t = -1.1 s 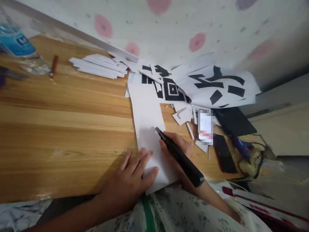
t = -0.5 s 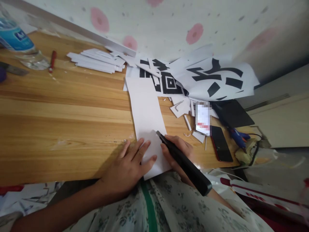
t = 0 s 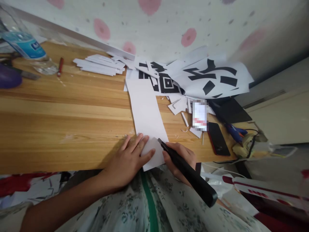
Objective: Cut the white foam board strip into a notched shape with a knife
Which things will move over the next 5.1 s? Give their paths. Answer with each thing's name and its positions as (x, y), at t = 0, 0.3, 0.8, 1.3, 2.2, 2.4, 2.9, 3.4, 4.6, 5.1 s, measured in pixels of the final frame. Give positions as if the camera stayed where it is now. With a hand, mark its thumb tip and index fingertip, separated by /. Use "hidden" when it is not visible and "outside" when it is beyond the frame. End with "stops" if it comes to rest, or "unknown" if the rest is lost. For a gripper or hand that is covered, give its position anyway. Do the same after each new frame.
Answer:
white foam board strip: (147, 121) (147, 119) (149, 124) (150, 124) (150, 127) (148, 127) (145, 132) (146, 127) (145, 122) (147, 123)
black utility knife: (187, 172) (195, 190) (208, 213) (206, 178) (200, 174) (197, 168) (180, 169) (192, 149) (177, 141) (173, 143)
left hand: (146, 161)/(154, 151) (144, 160)/(154, 150) (138, 160)/(152, 150) (142, 169)/(151, 154) (130, 162)/(138, 146) (134, 172)/(145, 148) (129, 158)/(135, 145) (143, 143)/(146, 133) (148, 141)/(149, 128) (149, 142)/(148, 130)
right hand: (165, 152)/(166, 147) (169, 165)/(169, 160) (176, 185)/(175, 181) (181, 166)/(180, 159) (176, 167)/(172, 160) (175, 160)/(173, 154) (167, 174)/(159, 163) (168, 136)/(169, 130) (158, 128)/(159, 123) (156, 130)/(156, 124)

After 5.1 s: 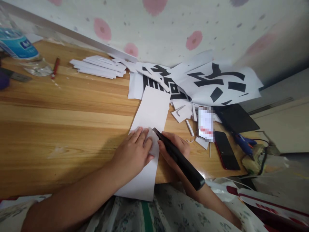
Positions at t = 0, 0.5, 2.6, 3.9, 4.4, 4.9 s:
white foam board strip: (149, 131) (148, 132) (157, 157) (142, 151) (147, 141) (143, 150)
black utility knife: (180, 159) (180, 165) (196, 193) (211, 217) (206, 197) (191, 160)
left hand: (151, 154)/(150, 139) (149, 147)/(149, 140) (151, 154)/(146, 143) (142, 148)/(134, 139) (141, 136)/(145, 127) (139, 148)/(143, 134)
right hand: (160, 142)/(160, 136) (161, 146)/(161, 140) (175, 180)/(172, 165) (189, 203)/(184, 186) (176, 169)/(177, 160) (168, 143)/(167, 135)

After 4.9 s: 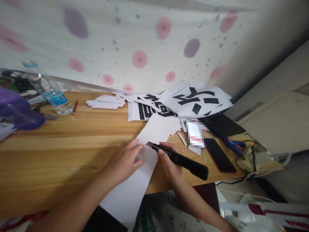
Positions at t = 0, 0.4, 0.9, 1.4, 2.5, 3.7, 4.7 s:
white foam board strip: (143, 161) (141, 156) (142, 155) (141, 155) (141, 153) (143, 155) (150, 176)
black utility knife: (179, 160) (175, 151) (172, 168) (170, 166) (173, 182) (199, 197) outside
left hand: (140, 159)/(142, 148) (136, 163)/(137, 152) (143, 167)/(145, 154) (144, 167)/(146, 154) (144, 166)/(144, 154) (141, 167)/(142, 155) (130, 179)/(139, 166)
right hand: (159, 149)/(160, 144) (157, 143)/(158, 138) (152, 155)/(152, 148) (152, 154)/(151, 149) (156, 166)/(154, 159) (172, 182)/(171, 173) outside

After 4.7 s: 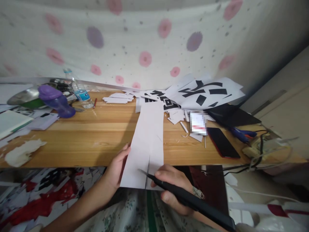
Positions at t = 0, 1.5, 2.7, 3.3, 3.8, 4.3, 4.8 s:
white foam board strip: (147, 143) (152, 143) (153, 137) stops
black utility knife: (187, 198) (198, 172) (176, 155) (174, 156) (174, 163) (174, 161) (172, 165)
left hand: (133, 147)/(142, 143) (142, 135)/(140, 133) (144, 156)/(146, 147) (144, 155)/(146, 148) (143, 153)/(146, 147) (143, 153)/(145, 147) (143, 151)/(145, 147)
right hand: (164, 198)/(155, 176) (178, 165)/(172, 152) (156, 147)/(154, 142) (155, 146)/(153, 142) (156, 151)/(153, 145) (156, 149)/(153, 144) (155, 152)/(153, 146)

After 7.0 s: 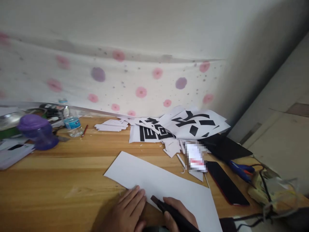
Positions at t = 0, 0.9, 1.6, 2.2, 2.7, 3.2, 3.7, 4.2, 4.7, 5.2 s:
white foam board strip: (162, 184) (160, 187) (160, 187) (160, 187) (160, 187) (162, 187) (160, 189) (154, 174) (155, 174) (152, 186)
black utility knife: (176, 215) (189, 230) (188, 230) (189, 225) (190, 224) (198, 231) outside outside outside outside
left hand: (143, 214)/(147, 197) (134, 215)/(142, 216) (136, 218)/(143, 218) (136, 218)/(140, 222) (137, 218)/(139, 222) (142, 202)/(148, 168) (135, 203)/(151, 170) (129, 204)/(135, 162) (146, 210)/(138, 171) (140, 183)/(137, 174)
right hand: (165, 210)/(163, 200) (166, 211)/(161, 201) (165, 211)/(159, 201) (166, 209)/(162, 199) (165, 207)/(163, 197) (169, 208)/(167, 196) outside/(166, 225) outside outside/(149, 214) outside

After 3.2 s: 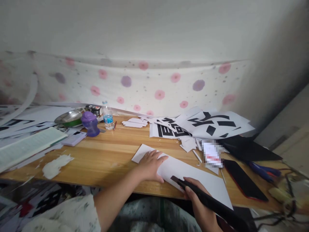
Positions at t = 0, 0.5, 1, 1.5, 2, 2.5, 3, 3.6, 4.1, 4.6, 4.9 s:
white foam board strip: (180, 171) (178, 174) (174, 157) (176, 155) (174, 162) (177, 154) (181, 154) (171, 148) (162, 144) (165, 152) (168, 153)
black utility knife: (211, 203) (214, 219) (213, 204) (202, 201) (218, 214) (207, 197) (199, 184) (229, 200) (200, 168) (204, 165) (202, 165)
small triangular foam piece: hidden hidden hidden hidden hidden hidden (179, 192) (180, 194) (162, 169) (147, 148) (147, 148)
left hand: (162, 181)/(167, 157) (157, 181)/(170, 159) (155, 176)/(159, 148) (169, 180)/(162, 153) (164, 161)/(160, 157) (166, 158)/(160, 155) (167, 160)/(163, 158) (162, 154)/(156, 155) (153, 148)/(147, 149) (167, 149)/(162, 156) (172, 153)/(166, 163)
right hand: (186, 185)/(184, 178) (189, 199)/(184, 192) (185, 193)/(178, 192) (180, 193)/(172, 180) (183, 192)/(176, 187) unknown

